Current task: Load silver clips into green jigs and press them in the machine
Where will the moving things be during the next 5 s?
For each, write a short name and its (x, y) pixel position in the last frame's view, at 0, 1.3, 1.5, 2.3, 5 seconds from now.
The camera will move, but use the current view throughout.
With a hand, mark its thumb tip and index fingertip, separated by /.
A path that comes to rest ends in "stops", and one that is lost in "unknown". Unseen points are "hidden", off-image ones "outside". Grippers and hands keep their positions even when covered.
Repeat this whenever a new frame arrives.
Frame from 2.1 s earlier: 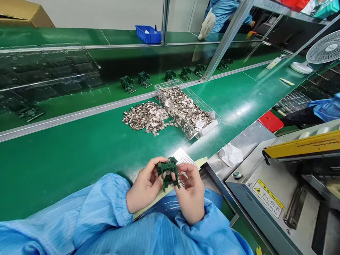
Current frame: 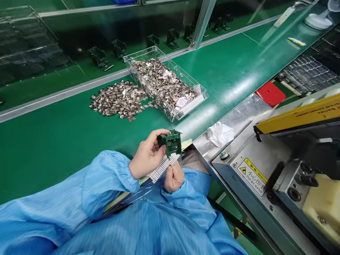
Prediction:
green plastic jig: (172, 143) (171, 148) (171, 150) hidden hidden
green plastic jig: hidden hidden hidden outside (90, 65)
sheet of silver strips: (164, 166) (156, 156) stops
left hand: (166, 148)/(169, 133) (163, 152)/(166, 137) (164, 153)/(167, 139) outside (16, 71)/outside
right hand: (167, 166)/(162, 166) (169, 149)/(169, 152) (169, 149)/(175, 151) unknown

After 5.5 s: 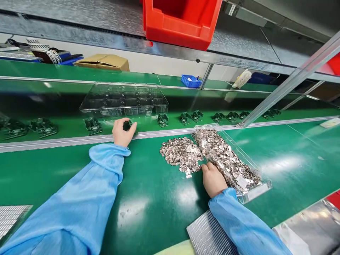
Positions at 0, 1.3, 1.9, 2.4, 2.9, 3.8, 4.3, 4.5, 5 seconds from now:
green plastic jig: (127, 125) (195, 195) (204, 224) (204, 231) (203, 242) (217, 217) (217, 229) (218, 230) (215, 220)
sheet of silver strips: (210, 236) (210, 236) (210, 236) (210, 236) (210, 236) outside outside outside outside
left hand: (134, 124)/(129, 121) (222, 231)/(203, 197) outside/(215, 218) (209, 244)/(215, 225) outside/(219, 236) (229, 236)/(238, 222) (224, 240)/(233, 227) (224, 241)/(234, 228) (228, 237)/(231, 219)
right hand: (206, 170)/(200, 170) (215, 249)/(207, 235) (227, 253)/(225, 251) (225, 250)/(223, 250) outside outside outside outside outside

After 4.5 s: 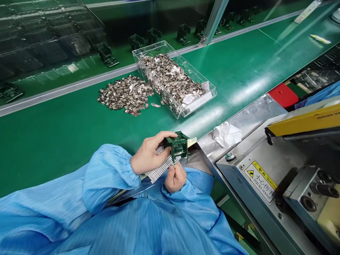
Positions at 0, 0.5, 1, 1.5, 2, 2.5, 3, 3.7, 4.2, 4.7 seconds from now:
green plastic jig: hidden hidden hidden outside outside outside outside (217, 177) (223, 164) (96, 61)
green plastic jig: (177, 146) (174, 140) (179, 143) (179, 144) (179, 154) (280, 240) outside outside hidden hidden
sheet of silver strips: (160, 165) (160, 165) (151, 163) stops
left hand: (168, 148)/(176, 136) (168, 144)/(171, 131) (168, 147)/(171, 135) (167, 151)/(171, 137) (177, 167)/(185, 154) outside outside (224, 194)/(242, 175) (213, 181)/(238, 157) (99, 61)/(80, 48)
right hand: (170, 167)/(165, 170) (172, 170)/(169, 173) (174, 148)/(174, 146) (173, 147)/(175, 150) (180, 164)/(194, 155) outside unknown

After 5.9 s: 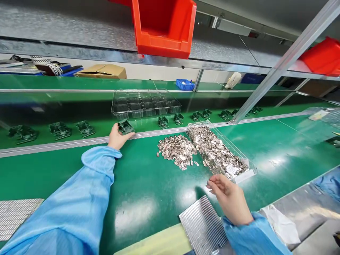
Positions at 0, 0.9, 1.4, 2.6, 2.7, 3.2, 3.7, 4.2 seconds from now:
green plastic jig: (125, 127) (206, 223) (204, 225) (228, 236) (234, 231) (230, 221) (228, 217) (230, 223)
sheet of silver strips: (205, 227) (205, 227) (205, 227) (212, 245) (209, 246) (200, 239) (205, 244) (202, 239)
left hand: (136, 134)/(127, 126) (203, 232)/(202, 209) (201, 224)/(202, 211) (223, 240)/(217, 217) (228, 233)/(221, 210) (227, 225)/(220, 204) (225, 221)/(220, 204) (221, 225)/(224, 211)
right hand: (209, 183)/(209, 185) (204, 227)/(204, 227) (206, 227)/(209, 230) outside outside/(215, 253) (215, 247)/(206, 254) outside (226, 225)/(224, 224)

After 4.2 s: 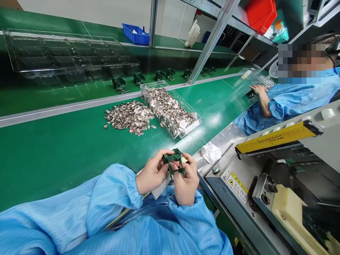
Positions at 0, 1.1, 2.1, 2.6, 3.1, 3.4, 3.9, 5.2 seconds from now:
green plastic jig: (325, 228) outside (216, 192) (218, 185) (92, 85) (93, 87) (103, 84) (103, 84)
green plastic jig: (175, 162) outside (327, 226) stops
green plastic jig: hidden hidden hidden outside outside outside outside (100, 148)
left hand: (171, 165)/(174, 155) (336, 252)/outside (219, 205)/(226, 187) (219, 196)/(226, 179) (100, 90)/(87, 76) (95, 87)/(80, 75) (7, 88)/outside (107, 157)/(97, 140)
right hand: (175, 164)/(173, 164) outside unknown

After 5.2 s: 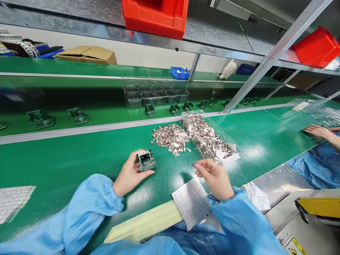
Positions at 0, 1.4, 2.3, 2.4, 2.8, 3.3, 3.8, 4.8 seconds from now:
green plastic jig: (146, 161) (187, 203) (205, 225) (206, 216) (207, 187) (209, 188) (208, 188) (214, 202)
sheet of silver strips: (192, 202) (192, 202) (192, 202) (192, 202) (196, 211) (195, 211) (197, 211) (194, 204)
left hand: (153, 171)/(147, 154) (188, 204)/(188, 191) (211, 232)/(211, 216) (212, 218)/(210, 202) (207, 191)/(210, 180) (206, 191)/(211, 181) (207, 191)/(208, 179) (211, 206)/(216, 195)
right hand: (194, 165)/(193, 167) (194, 204)/(195, 207) (217, 233)/(216, 233) (223, 232)/(217, 227) (208, 211)/(199, 221) (196, 212)/(192, 221) (222, 208)/(218, 203) (219, 206)/(224, 214)

